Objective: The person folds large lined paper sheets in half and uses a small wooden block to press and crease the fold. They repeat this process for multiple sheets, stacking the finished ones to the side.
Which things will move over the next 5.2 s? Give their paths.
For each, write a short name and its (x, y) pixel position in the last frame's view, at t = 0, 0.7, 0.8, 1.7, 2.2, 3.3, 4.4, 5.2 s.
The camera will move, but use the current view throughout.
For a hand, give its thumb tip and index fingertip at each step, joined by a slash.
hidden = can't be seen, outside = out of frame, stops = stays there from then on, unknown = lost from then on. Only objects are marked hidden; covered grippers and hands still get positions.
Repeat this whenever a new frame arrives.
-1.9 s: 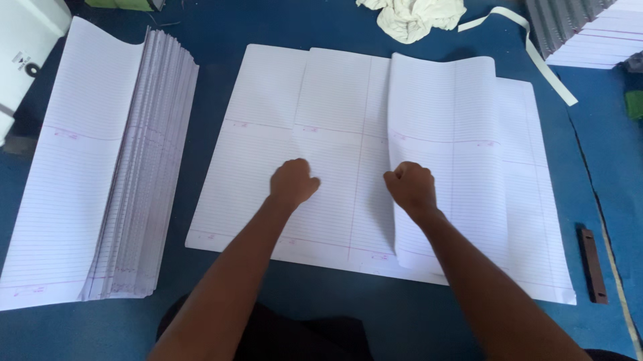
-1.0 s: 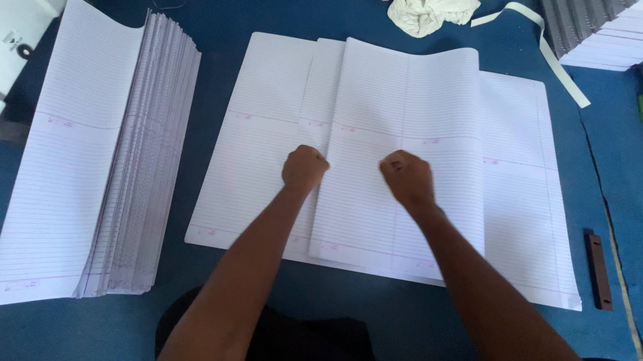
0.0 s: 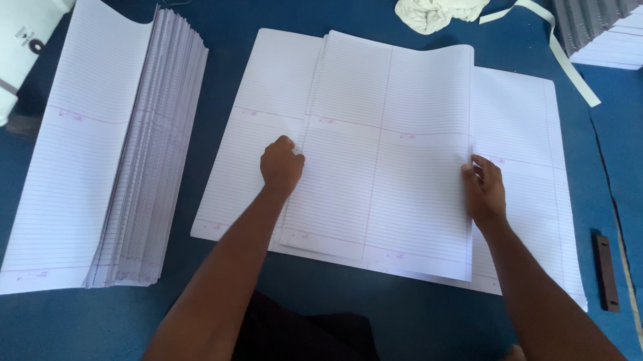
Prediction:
small dark wooden block: (607, 273) (607, 273) (607, 273) (607, 273) (607, 273) (497, 170) (471, 139) (471, 86)
left hand: (300, 156)/(292, 149) (295, 155)/(288, 147) (295, 155)/(288, 148) (341, 177)/(321, 161) (341, 180)/(340, 142) (341, 179)/(341, 142) (340, 184)/(337, 142) (335, 181)/(339, 142)
right hand: (466, 168)/(474, 157) (456, 170)/(470, 151) (454, 171)/(468, 151) (465, 178)/(477, 162) (590, 239)/(611, 225) (501, 184)/(490, 165) (472, 148)/(462, 143) (474, 100)/(463, 88)

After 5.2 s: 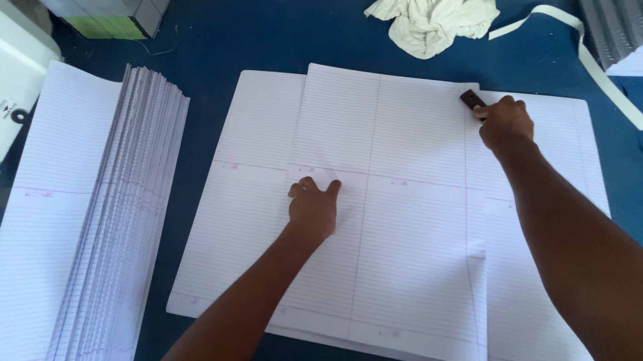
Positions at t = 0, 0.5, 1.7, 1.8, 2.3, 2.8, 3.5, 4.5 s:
large lined paper sheet: (382, 201) (382, 199) (380, 193) (380, 193) (380, 192) (380, 190) (385, 195) (393, 192)
small dark wooden block: (483, 113) (485, 106) (486, 243) (488, 260) (488, 335) outside (520, 318) (572, 290)
left hand: (327, 228)/(331, 182) (322, 218)/(332, 181) (323, 206)/(331, 180) (323, 207)/(330, 180) (327, 217)/(326, 179) (333, 219)/(322, 184) (320, 213)/(308, 196) (292, 203)/(292, 195)
right hand: (488, 126)/(475, 112) (489, 117)/(480, 103) (496, 244)/(477, 224) (499, 260)/(476, 239) (498, 330)/(475, 313) outside/(480, 342) (523, 329)/(511, 292) (498, 233)/(505, 233)

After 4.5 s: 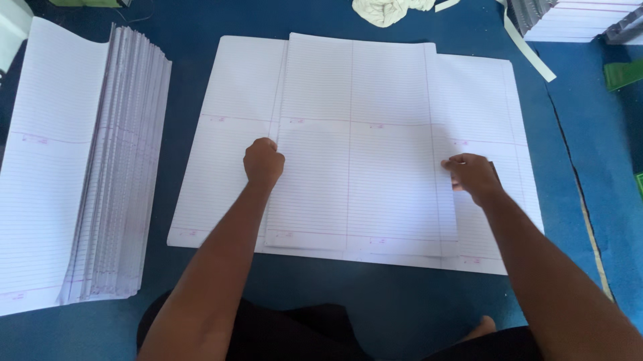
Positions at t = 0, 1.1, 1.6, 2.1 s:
left hand: (274, 156)/(274, 149) (298, 156)/(301, 151) (307, 161)/(306, 154) (335, 170)/(306, 157)
right hand: (443, 163)/(450, 166) (391, 152)/(390, 140) (391, 158)/(403, 133) (375, 156)/(385, 135)

